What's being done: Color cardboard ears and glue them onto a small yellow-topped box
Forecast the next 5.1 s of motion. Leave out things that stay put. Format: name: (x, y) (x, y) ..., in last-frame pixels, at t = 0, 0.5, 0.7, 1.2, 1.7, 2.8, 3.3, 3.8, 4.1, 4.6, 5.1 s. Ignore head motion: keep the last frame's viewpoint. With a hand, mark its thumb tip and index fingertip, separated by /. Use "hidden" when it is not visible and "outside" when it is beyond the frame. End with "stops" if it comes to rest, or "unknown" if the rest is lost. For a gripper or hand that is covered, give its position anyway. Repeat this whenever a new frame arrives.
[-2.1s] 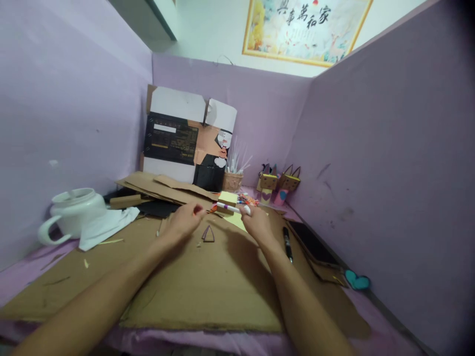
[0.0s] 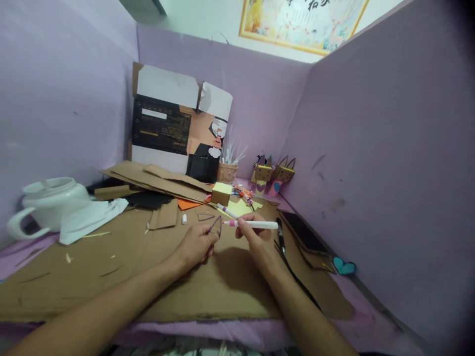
white marker with pink band: (252, 224) (247, 226) (245, 228) (243, 229) (242, 230) (242, 230) (246, 225) (246, 224) (246, 227) stops
right hand: (240, 219)/(239, 225) (234, 222)/(233, 225) (232, 224)/(231, 227) (229, 225)/(229, 228) (228, 226)/(229, 231) (227, 226)/(228, 230) (233, 219)/(232, 219) (233, 221)/(231, 220) (232, 223)/(232, 229) (231, 224)/(231, 231) (229, 226)/(229, 232)

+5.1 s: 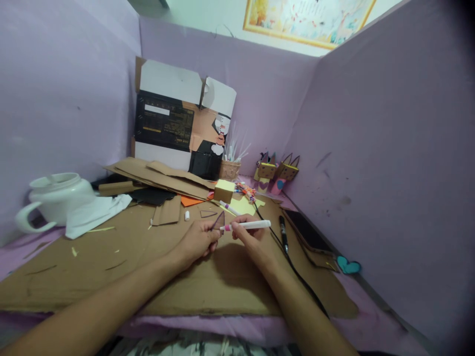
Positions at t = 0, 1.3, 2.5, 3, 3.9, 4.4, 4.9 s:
right hand: (232, 222)/(232, 229) (235, 218)/(234, 221) (237, 217)/(235, 219) (236, 219)/(235, 223) (234, 219)/(232, 222) (231, 221)/(231, 226) (236, 216)/(234, 219)

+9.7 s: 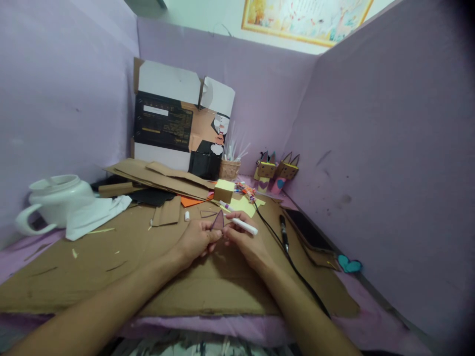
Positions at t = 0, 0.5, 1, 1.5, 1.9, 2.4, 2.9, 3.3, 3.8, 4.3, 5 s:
white marker with pink band: (243, 224) (241, 227) (255, 224) (242, 234) (239, 236) (237, 240) (238, 237) (239, 236) stops
triangular cardboard ear: (218, 222) (218, 232) (216, 240) stops
left hand: (225, 233)/(222, 240) (219, 225)/(216, 225) (213, 234)/(216, 234) (211, 237)/(214, 237) stops
right hand: (224, 230)/(229, 218) (225, 239)/(228, 224) (244, 221)/(238, 220) (230, 232)/(232, 237) (226, 236)/(228, 240) (224, 241)/(224, 246) (226, 237)/(226, 241) (225, 236)/(227, 240) (228, 234)/(228, 238) stops

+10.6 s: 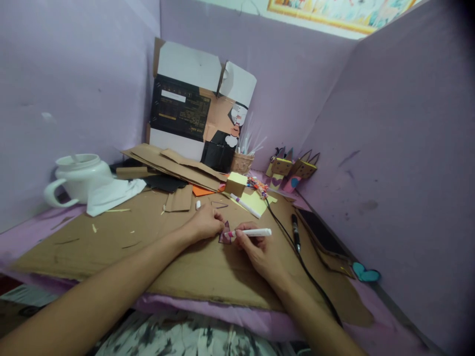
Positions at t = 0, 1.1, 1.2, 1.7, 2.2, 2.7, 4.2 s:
right hand: (236, 231)/(235, 235) (238, 231)/(236, 235) (238, 230)/(238, 234) (236, 232)/(236, 237) (238, 230)/(238, 234) (240, 229)/(241, 236) (240, 227)/(239, 226)

